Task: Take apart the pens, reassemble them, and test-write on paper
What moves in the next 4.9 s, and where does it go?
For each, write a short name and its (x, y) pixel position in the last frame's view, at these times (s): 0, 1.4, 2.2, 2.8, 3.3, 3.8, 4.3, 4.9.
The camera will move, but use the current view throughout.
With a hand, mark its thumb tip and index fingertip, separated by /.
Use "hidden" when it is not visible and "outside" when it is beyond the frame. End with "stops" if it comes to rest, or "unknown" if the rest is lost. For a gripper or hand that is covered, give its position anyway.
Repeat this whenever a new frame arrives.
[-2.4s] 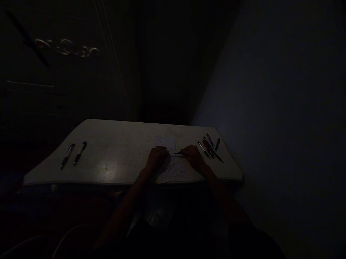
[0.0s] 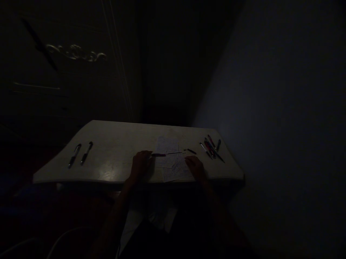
left hand: (152, 157)/(152, 152) (165, 150)/(166, 150) (164, 150)/(166, 149) (163, 152)/(164, 152) (163, 154)/(165, 154) (163, 155)/(164, 148) (153, 151)/(153, 151) (156, 154)/(155, 152)
right hand: (186, 160)/(185, 159) (182, 149)/(180, 150) (182, 152)/(180, 152) (179, 152)/(176, 152) (178, 153)/(175, 154) (177, 153)/(175, 154) (177, 149)/(176, 150) (175, 149)/(173, 150)

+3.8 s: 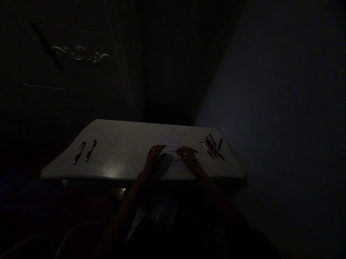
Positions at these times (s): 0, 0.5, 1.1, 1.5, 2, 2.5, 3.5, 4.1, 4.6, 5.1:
dark pen upper barrel with clicker: (159, 156) (154, 150) (157, 151) (157, 152) stops
thin ink refill: (172, 151) (174, 147) (172, 148) (171, 149) (165, 152) (168, 151) (167, 150) (168, 151) stops
left hand: (164, 153)/(165, 146) (154, 150)/(154, 149) (157, 152)/(156, 150) (157, 153)/(157, 152) stops
right hand: (178, 151)/(176, 152) (178, 147)/(177, 148) (176, 147)/(174, 148) (176, 148)/(173, 149) (169, 151)/(166, 152) (171, 152)/(171, 144) (184, 149)/(182, 150) (180, 151)/(179, 151) stops

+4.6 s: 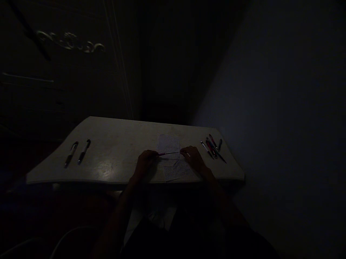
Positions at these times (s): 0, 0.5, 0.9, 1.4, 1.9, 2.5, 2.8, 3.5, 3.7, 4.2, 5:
dark pen lower barrel: (195, 151) (195, 151) (195, 151) (195, 151) (193, 150) (194, 151) (190, 150) (180, 153) (176, 153) (168, 155) (167, 155)
right hand: (181, 152)/(180, 152) (179, 153)/(179, 153) (177, 153)/(176, 152) (173, 156)/(172, 150) (192, 149)/(191, 147) (195, 151)/(193, 152) (191, 150)/(189, 150) (180, 154)/(180, 153) (177, 155)/(176, 154) (169, 157)/(168, 155) (168, 154)/(166, 157)

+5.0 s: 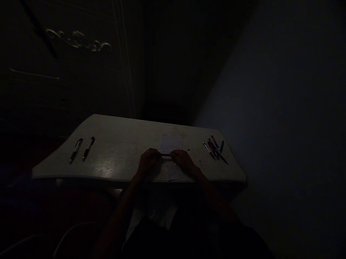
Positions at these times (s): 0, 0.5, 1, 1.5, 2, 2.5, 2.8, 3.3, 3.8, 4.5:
left hand: (159, 156)/(160, 155) (159, 151)/(158, 150) (159, 152)/(158, 147) (160, 153)/(157, 146) (159, 154)/(157, 144) (158, 156)/(159, 150) (158, 154)/(158, 148) (159, 155)/(158, 148) (159, 155)/(158, 149) (159, 155)/(160, 154)

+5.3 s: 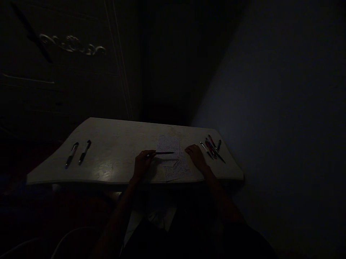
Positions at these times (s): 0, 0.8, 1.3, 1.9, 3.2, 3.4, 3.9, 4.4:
dark pen upper barrel with clicker: (156, 153) (154, 150) (154, 145) (155, 146) (156, 143) (155, 145) stops
dark pen lower barrel: (168, 153) (166, 148) (166, 144) (166, 145) stops
small pen tip cone: (185, 150) (174, 148) (173, 144) (173, 145) (175, 144) (174, 144) hidden hidden
left hand: (155, 154)/(155, 152) (154, 150)/(154, 148) (154, 145)/(154, 144) (154, 146)/(154, 144) (155, 144)/(154, 143) (154, 144)/(155, 146) (155, 145)/(155, 143) (155, 148)/(155, 146)
right hand: (186, 150)/(185, 151) (175, 150)/(173, 150) (174, 144)/(174, 143) stops

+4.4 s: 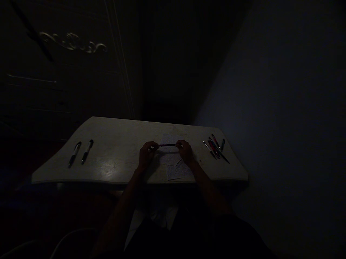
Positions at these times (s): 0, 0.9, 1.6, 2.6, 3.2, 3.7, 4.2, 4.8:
dark pen upper barrel with clicker: (158, 146) (158, 145) (159, 146) (159, 147) (158, 146) (160, 147) (154, 141) (154, 138)
dark pen lower barrel: (171, 145) (171, 145) (172, 144) (172, 145) (170, 147) (172, 147) (160, 150) (163, 144)
left hand: (157, 148)/(157, 146) (157, 147)/(158, 146) (158, 147)/(157, 145) (158, 148)/(159, 147) (157, 147)/(158, 146) (159, 148)/(159, 146) (150, 132)/(152, 131) (148, 130)/(153, 126)

